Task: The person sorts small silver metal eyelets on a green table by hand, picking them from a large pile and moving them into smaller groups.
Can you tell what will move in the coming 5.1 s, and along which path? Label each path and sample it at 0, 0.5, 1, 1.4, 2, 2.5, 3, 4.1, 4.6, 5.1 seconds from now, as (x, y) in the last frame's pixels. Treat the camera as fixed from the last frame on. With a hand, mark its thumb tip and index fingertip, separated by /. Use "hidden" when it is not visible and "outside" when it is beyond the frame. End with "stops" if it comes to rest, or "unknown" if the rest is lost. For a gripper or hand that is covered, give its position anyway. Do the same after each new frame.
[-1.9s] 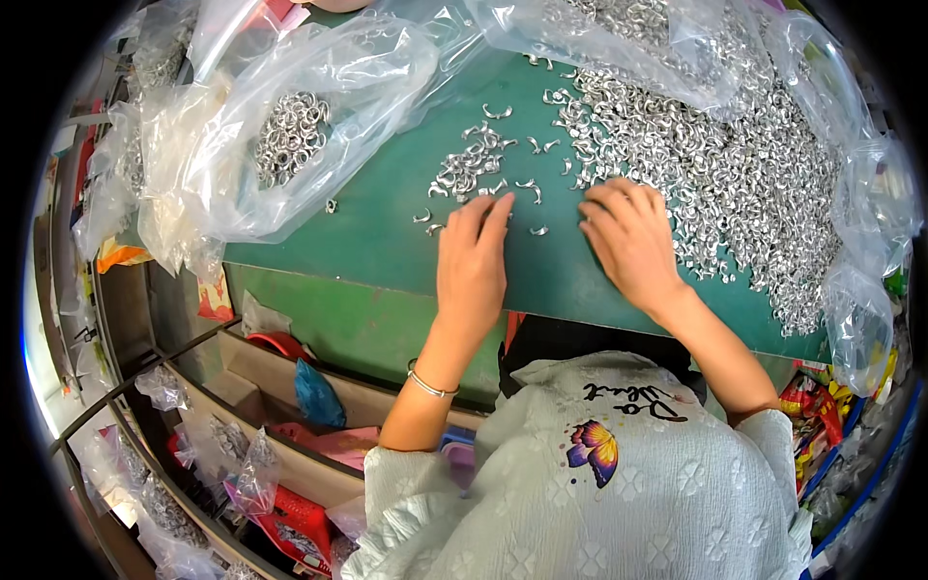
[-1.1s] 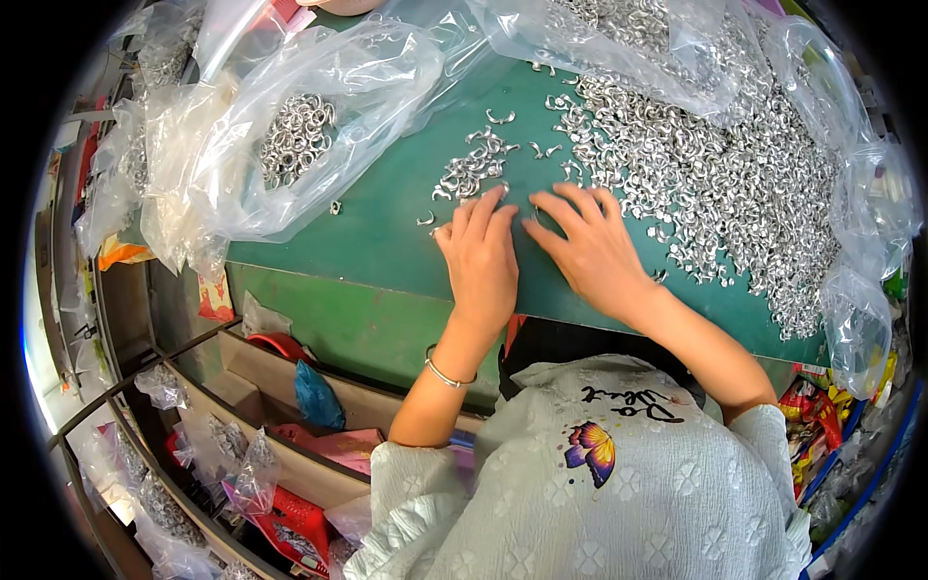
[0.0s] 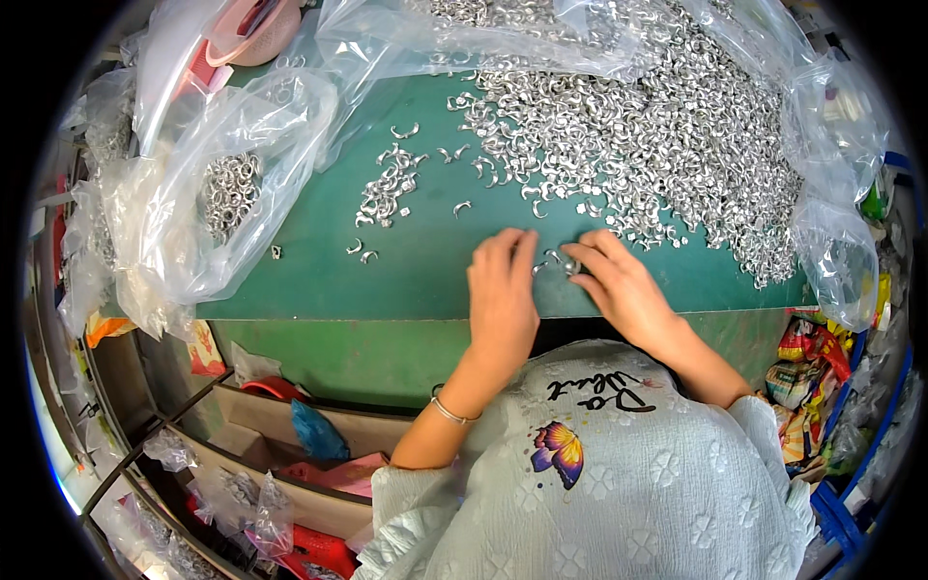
small bunch of curved silver eyelets: (361, 251) (361, 251) (361, 251) (361, 251) (361, 251) (384, 260) (361, 262) hidden (337, 263) (337, 263)
loose cluster of silver eyelets: (387, 186) (392, 179) (392, 171) (392, 171) (392, 171) (392, 171) (441, 143) hidden hidden hidden
left hand: (516, 275)/(527, 231) (401, 223)/(380, 193) (411, 241)/(397, 214) (398, 228)/(381, 208) (457, 259)/(445, 234) (400, 267)/(382, 245) (376, 261)/(366, 250) (370, 242)/(356, 220) (401, 220)/(393, 185) (409, 222)/(398, 194)
right hand: (577, 281)/(568, 251) (447, 209)/(423, 178) (488, 208)/(463, 181) (497, 165)/(482, 146) (526, 222)/(524, 218) (419, 248)/(414, 234) (448, 159)/(431, 143) (453, 230)/(431, 196) (465, 210)/(439, 176) (468, 221)/(455, 183)

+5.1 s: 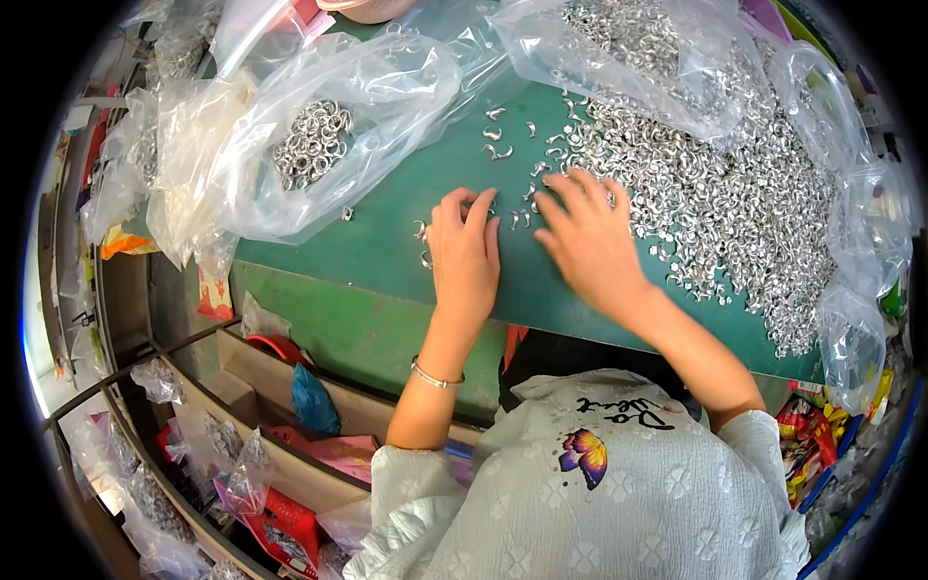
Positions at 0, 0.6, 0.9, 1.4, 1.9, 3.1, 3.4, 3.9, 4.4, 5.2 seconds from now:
small bunch of curved silver eyelets: (423, 242) (423, 242) (423, 242) (423, 242) (423, 242) (438, 237) (443, 240) (435, 244) stops
left hand: (490, 220)/(487, 190) (498, 259)/(498, 223) (503, 249)/(503, 232) (471, 230)/(467, 210) (485, 236)/(481, 209) (469, 242)/(449, 227) (464, 243)/(446, 234) (455, 247)/(442, 234) (528, 229)/(522, 218) (512, 257)/(507, 245)
right hand: (545, 234)/(544, 196) (533, 255)/(523, 211) (573, 194)/(568, 156) (531, 196)/(528, 146) (539, 222)/(530, 178) (512, 138)/(500, 114) (491, 201)/(469, 185) (545, 205)/(542, 196) (571, 221)/(571, 210) (549, 269)/(548, 264)

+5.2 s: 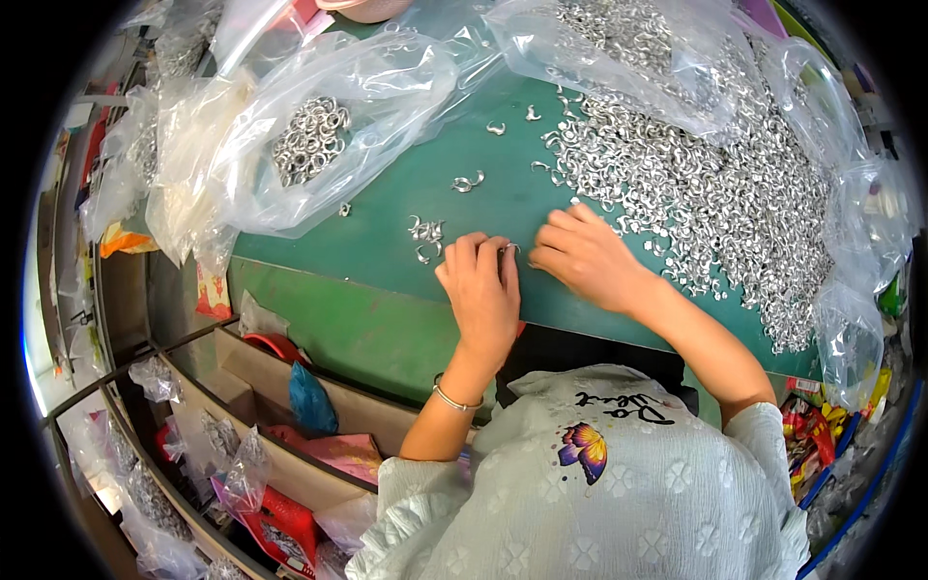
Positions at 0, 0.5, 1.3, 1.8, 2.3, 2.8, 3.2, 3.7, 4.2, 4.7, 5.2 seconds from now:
small bunch of curved silver eyelets: (426, 236) (430, 234) (429, 236) (418, 233) (414, 235) (414, 235) (418, 225) (407, 238) (427, 233) (422, 236) (416, 239)
left hand: (509, 252)/(503, 240) (453, 254)/(430, 238) (445, 261)/(424, 249) (428, 252)/(417, 239) (500, 270)/(493, 253) (508, 265)/(506, 246) (442, 237)/(438, 221) (473, 196)/(466, 169) (449, 220)/(419, 191) (474, 227)/(462, 205) (564, 290)/(565, 259)
right hand: (545, 264)/(544, 259) (474, 230)/(466, 219) (450, 241)/(446, 225) (461, 258)/(463, 247) (570, 244)/(566, 230) (628, 277)/(623, 252) (617, 276)/(615, 253) (544, 184)/(537, 157) (536, 184)/(527, 164) (544, 186)/(537, 162) (631, 264)/(623, 246)

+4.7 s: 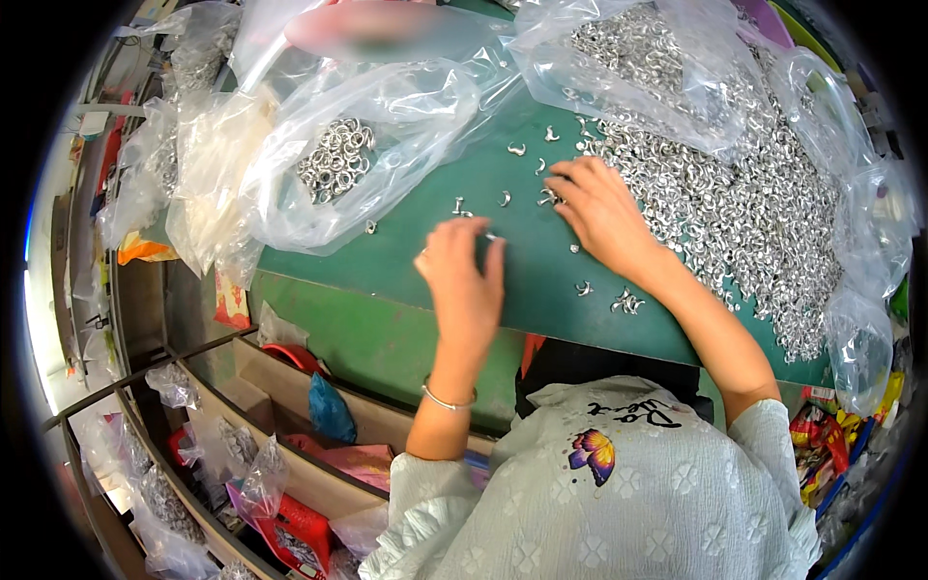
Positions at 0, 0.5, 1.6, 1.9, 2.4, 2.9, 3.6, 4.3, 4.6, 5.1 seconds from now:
left hand: (496, 244)/(484, 223) (582, 304)/(583, 274) (539, 219)/(539, 188) (512, 242)/(503, 211) (480, 243)/(472, 224) (509, 247)/(502, 223) (530, 242)/(525, 219) (530, 273)/(531, 259) (521, 274)/(521, 251) (532, 279)/(525, 259)
right hand: (562, 204)/(555, 181) (646, 279)/(638, 262) (628, 304)/(631, 283) (566, 219)/(563, 176) (583, 225)/(567, 193) (568, 247)/(555, 213) (560, 246)/(553, 223) (562, 232)/(565, 224) (539, 257)/(540, 248) (576, 211)/(570, 197)

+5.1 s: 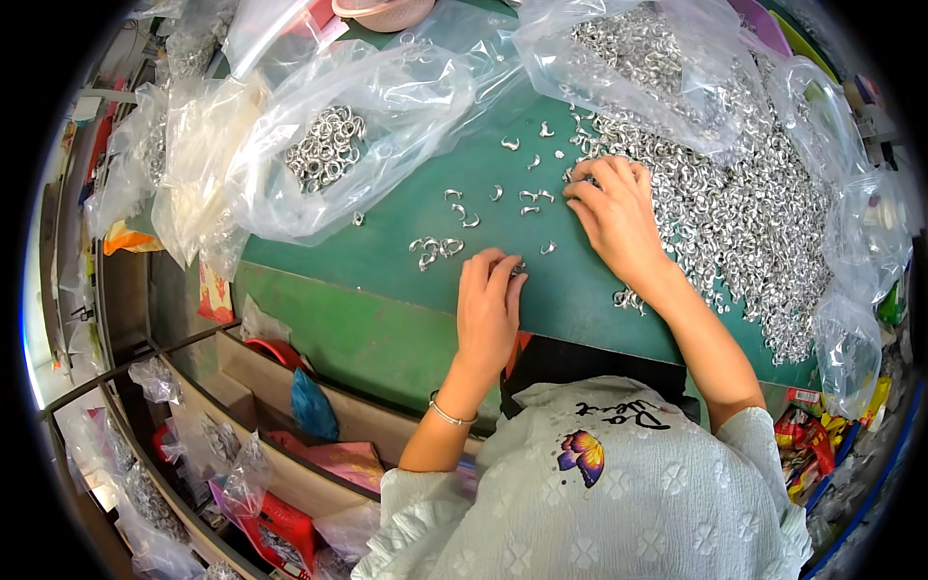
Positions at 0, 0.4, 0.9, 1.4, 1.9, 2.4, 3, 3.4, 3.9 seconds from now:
handful of silver eyelets: (518, 268) (508, 271) (525, 278) (529, 281) (541, 276) (552, 275) (552, 275) (552, 275) (583, 284)
left hand: (523, 277)/(516, 256) (515, 283)/(501, 253) (525, 286)/(528, 267) (532, 303)/(539, 270) (540, 294)/(546, 268) (487, 260)/(478, 232) (475, 231)/(476, 202) (491, 246)/(513, 212) (573, 301)/(579, 274)
right hand: (570, 209)/(565, 194) (529, 259)/(527, 249) (561, 253)/(564, 235) (526, 205)/(525, 187) (514, 189)/(504, 171) (537, 190)/(517, 166) (557, 245)/(561, 238) (620, 286)/(621, 281) (645, 298)/(634, 277)

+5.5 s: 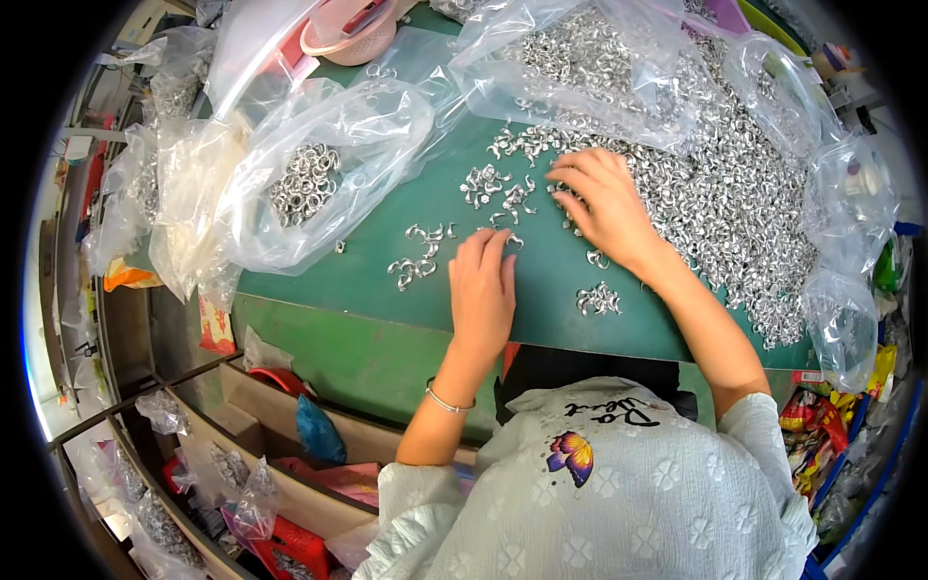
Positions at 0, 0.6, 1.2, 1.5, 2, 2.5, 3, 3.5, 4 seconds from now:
small bunch of curved silver eyelets: (415, 264) (415, 264) (415, 264) (415, 264) (419, 250) (418, 244) (403, 259) stops
left hand: (509, 258)/(501, 228) (498, 253)/(493, 223) (491, 253)/(487, 239) (490, 252)/(484, 230) (470, 254)/(465, 237) (443, 264)/(440, 246) (461, 259)/(456, 233) (567, 310)/(572, 287) (458, 207)/(463, 182)
right hand: (561, 204)/(549, 178) (535, 220)/(533, 211) (539, 256)/(538, 245) (519, 234)/(520, 223) (554, 229)/(556, 221) (545, 259)/(545, 246) (529, 250)/(520, 228) (550, 193)/(539, 178) (506, 246)/(509, 237)

